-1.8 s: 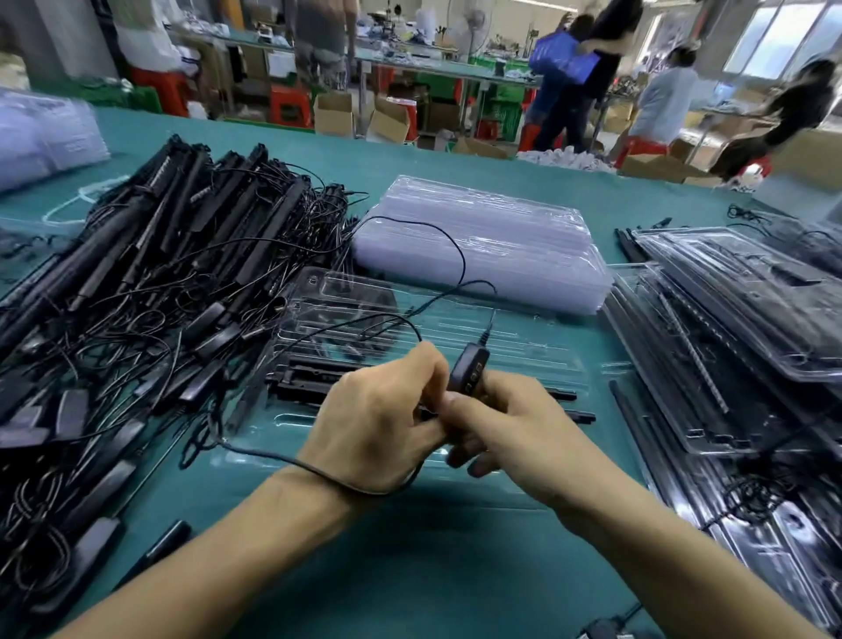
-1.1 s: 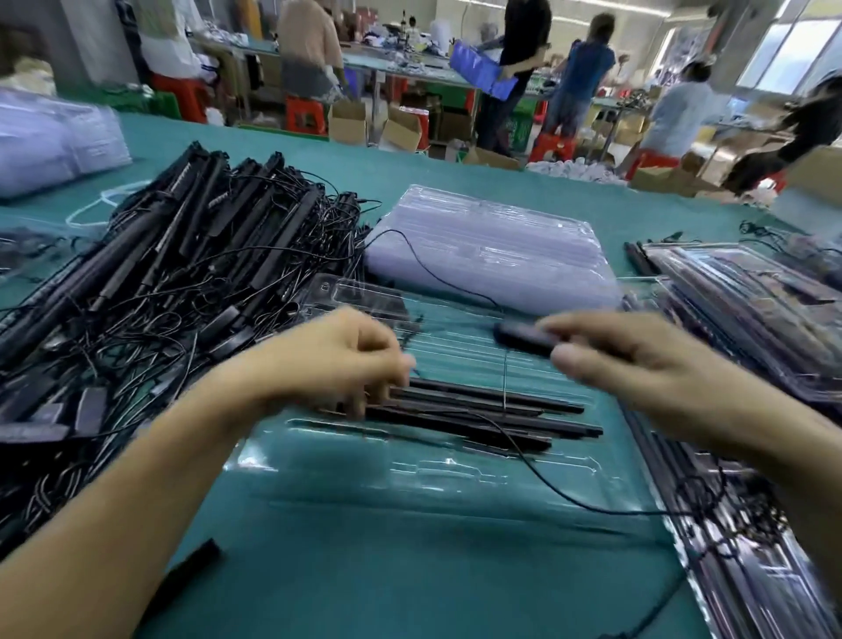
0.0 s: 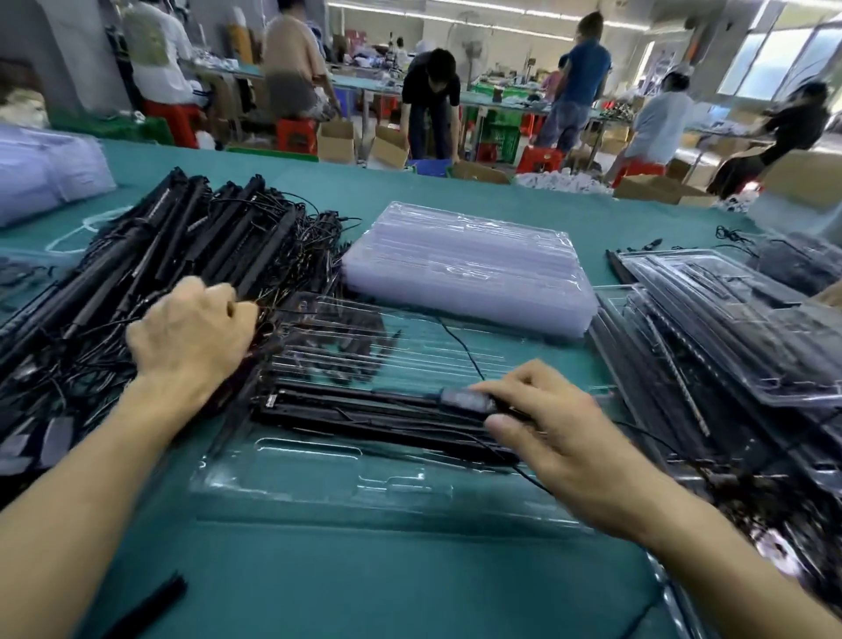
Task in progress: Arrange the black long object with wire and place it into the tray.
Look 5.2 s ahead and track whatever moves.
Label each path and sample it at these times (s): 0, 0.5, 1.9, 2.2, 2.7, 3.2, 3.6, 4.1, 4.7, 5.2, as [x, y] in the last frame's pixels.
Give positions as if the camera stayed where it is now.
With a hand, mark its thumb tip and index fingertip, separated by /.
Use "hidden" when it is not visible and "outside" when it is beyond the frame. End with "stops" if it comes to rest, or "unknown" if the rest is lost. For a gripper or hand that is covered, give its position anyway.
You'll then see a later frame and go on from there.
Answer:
black cable with inline switch: [471, 402] [451, 463] [418, 498] [416, 500] [419, 499] [445, 488] [473, 485] [496, 490] [509, 492] [521, 499]
left hand: [233, 297]/[220, 315] [297, 339]/[306, 316] [395, 495]/[382, 479] [389, 498]/[372, 480] [391, 500]/[404, 435] [486, 489]/[487, 452] [530, 505]/[508, 461] [499, 452]/[517, 423] [503, 456]/[549, 396] [512, 486]/[524, 487]
right hand: [486, 419]/[462, 395] [464, 473]/[449, 440] [481, 495]/[469, 490] [475, 499]/[480, 494] [620, 538]/[587, 467] [513, 456]/[509, 446] [502, 489]/[514, 447] [554, 507]/[540, 486] [565, 502]/[561, 494] [560, 520]/[548, 473]

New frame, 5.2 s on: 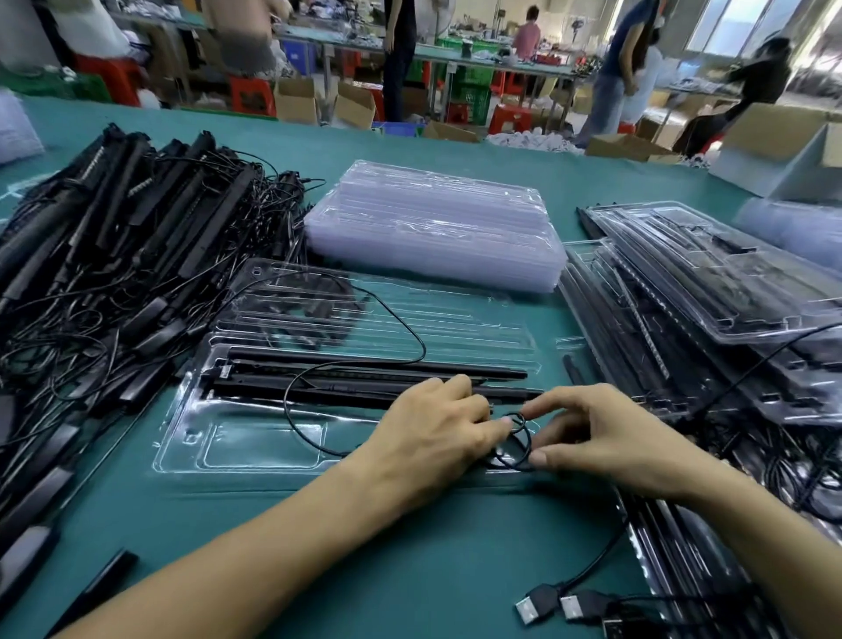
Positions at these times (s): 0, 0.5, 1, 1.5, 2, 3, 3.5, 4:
black cable with inline switch: [492, 448] [498, 450] [504, 455] [510, 453] [499, 454] [387, 456] [387, 453] [387, 447]
left hand: [483, 435]/[496, 437] [516, 456]/[515, 440] [501, 445]/[496, 454] [514, 452]/[506, 439] [498, 440]/[493, 424] [262, 278]/[241, 248] [99, 277]/[110, 305] [149, 325]/[139, 283]
right hand: [529, 464]/[517, 422] [519, 473]/[505, 433] [521, 472]/[516, 447] [518, 462]/[511, 456] [502, 467]/[498, 438] [525, 449]/[484, 430] [449, 465]/[472, 436] [449, 458]/[475, 433]

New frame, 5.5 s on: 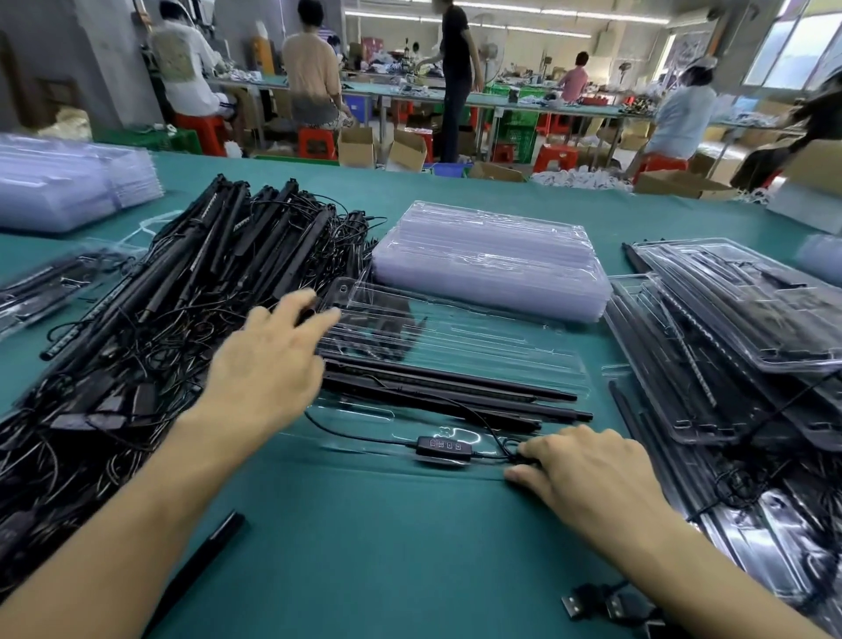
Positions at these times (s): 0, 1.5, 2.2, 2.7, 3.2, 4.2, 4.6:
clear plastic clamshell tray: [432, 382] [432, 382] [432, 382] [432, 382] [432, 382] [447, 368] [436, 377]
left hand: [316, 349]/[325, 302] [296, 350]/[311, 327] [257, 373]/[263, 380] [385, 397]/[370, 379] [384, 392]/[381, 381] [340, 258]/[318, 263] [332, 285]/[337, 291]
right hand: [498, 459]/[524, 445] [498, 457]/[521, 442] [496, 464]/[521, 442] [530, 452]/[507, 427] [525, 448]/[506, 435] [516, 464]/[529, 466] [519, 469]/[534, 474]

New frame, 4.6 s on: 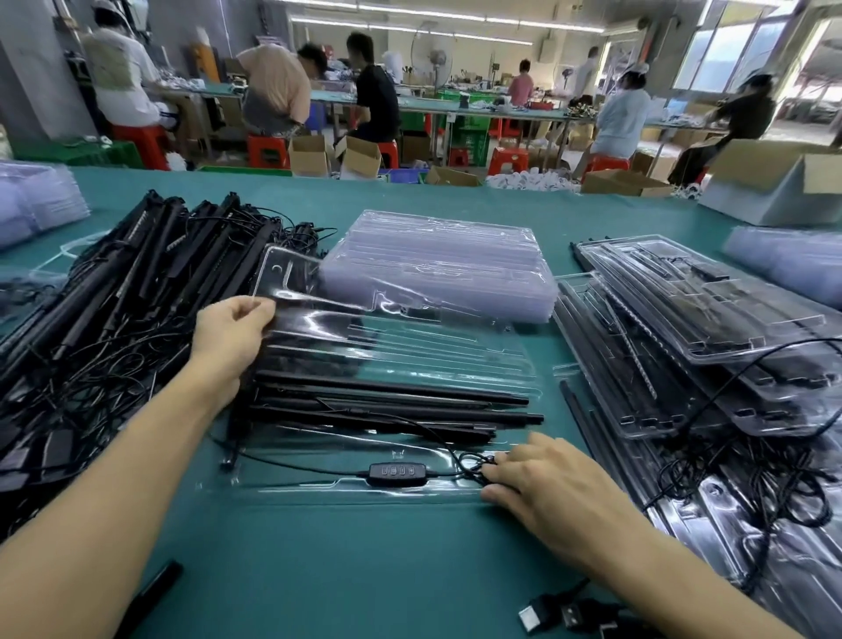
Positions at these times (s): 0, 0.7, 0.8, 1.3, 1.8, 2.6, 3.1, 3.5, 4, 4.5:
black cable with inline switch: [397, 474] [383, 490] [393, 469] [398, 451] [394, 444] stops
clear plastic clamshell tray: [384, 393] [361, 403] [373, 392] [382, 398] [394, 420] [381, 412] [383, 411] [382, 412] [368, 406] [369, 408]
left hand: [273, 302]/[278, 309] [212, 347]/[227, 320] [221, 332]/[243, 308] [259, 350]/[263, 371] [323, 449]/[292, 424] [417, 472]/[394, 442] [422, 466]/[396, 436] [424, 462]/[397, 432] [407, 452]/[381, 430] [406, 460]/[381, 432]
right hand: [472, 481]/[490, 483] [498, 516]/[479, 506] [494, 495]/[483, 487] [501, 456]/[489, 459] [502, 488]/[498, 475] [547, 448]/[540, 429] [547, 448]/[544, 441] [547, 452]/[552, 447] [532, 449]/[537, 442] [552, 423]/[531, 428]

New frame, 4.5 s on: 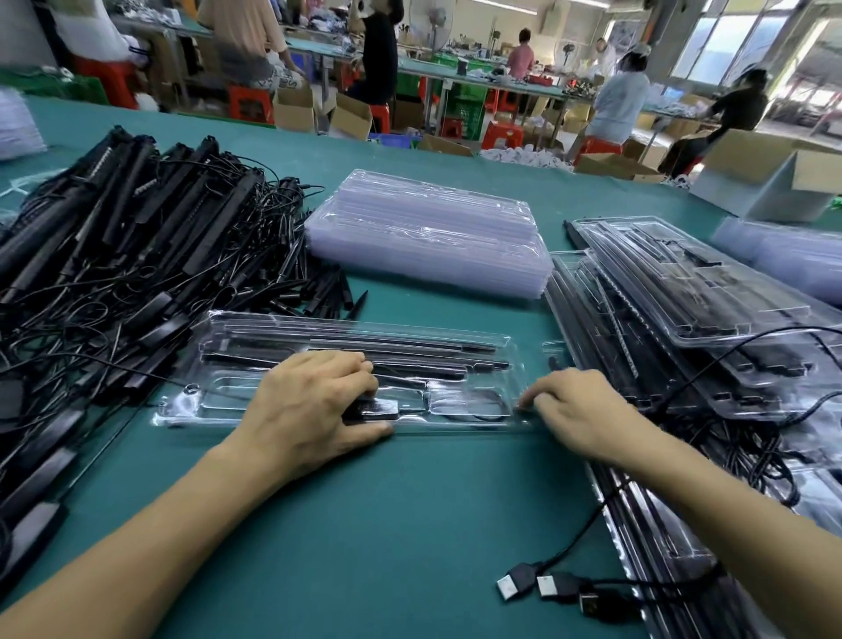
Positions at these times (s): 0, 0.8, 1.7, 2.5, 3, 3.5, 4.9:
clear plastic clamshell tray: [353, 374] [359, 374] [357, 379] [358, 373] [359, 375] [359, 376] [369, 380]
left hand: [390, 428]/[364, 400] [391, 424]/[359, 390] [377, 423]/[349, 402] [378, 427]/[344, 378] [381, 434]/[347, 367] [376, 438]/[346, 352] [302, 350]/[273, 342]
right hand: [539, 397]/[517, 403] [513, 413]/[525, 429] [378, 411]/[364, 391] [375, 395]/[361, 402] [363, 395]/[377, 358] [499, 458]/[490, 414] [510, 460]/[499, 423]

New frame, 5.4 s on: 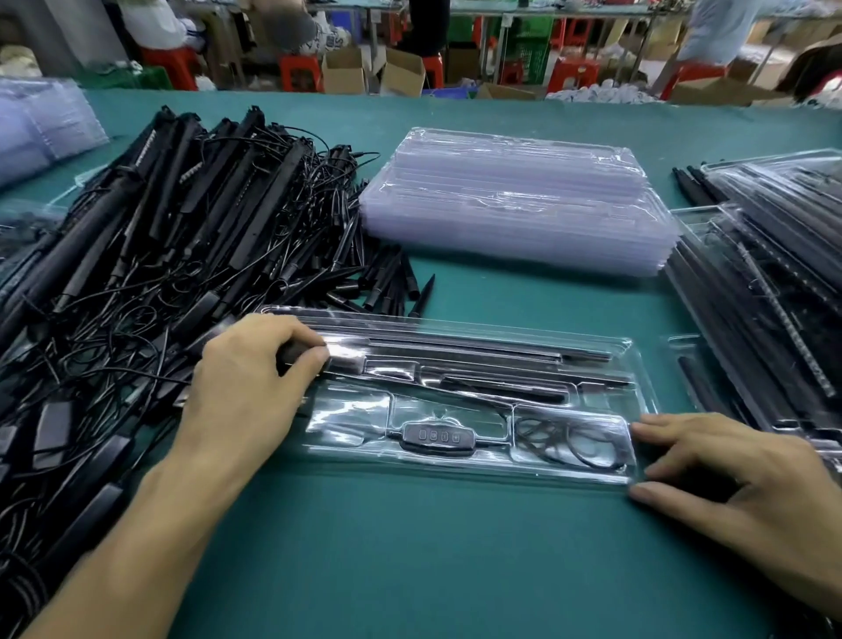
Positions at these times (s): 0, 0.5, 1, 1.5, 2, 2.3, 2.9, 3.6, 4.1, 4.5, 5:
clear plastic clamshell tray: [441, 398] [440, 394] [426, 393] [428, 392] [429, 388] [426, 389] [428, 389] [471, 376] [465, 366] [467, 365] [463, 340]
left hand: [320, 353]/[322, 347] [339, 367]/[338, 360] [445, 479]/[432, 422] [440, 464]/[436, 418] [430, 462]/[416, 406] [422, 458]/[418, 410] [403, 446]/[394, 417] [382, 418]/[379, 412] [433, 384]/[440, 377] [455, 314]/[447, 305] [447, 355]/[460, 333]
right hand: [634, 502]/[646, 479] [645, 487]/[647, 487] [662, 503]/[648, 475] [674, 498]/[668, 475] [518, 466]/[502, 399] [514, 469]/[506, 402] [516, 451]/[515, 424] [500, 452]/[536, 414] [521, 413]/[527, 392] [612, 403]/[602, 378] [586, 352]/[590, 362]

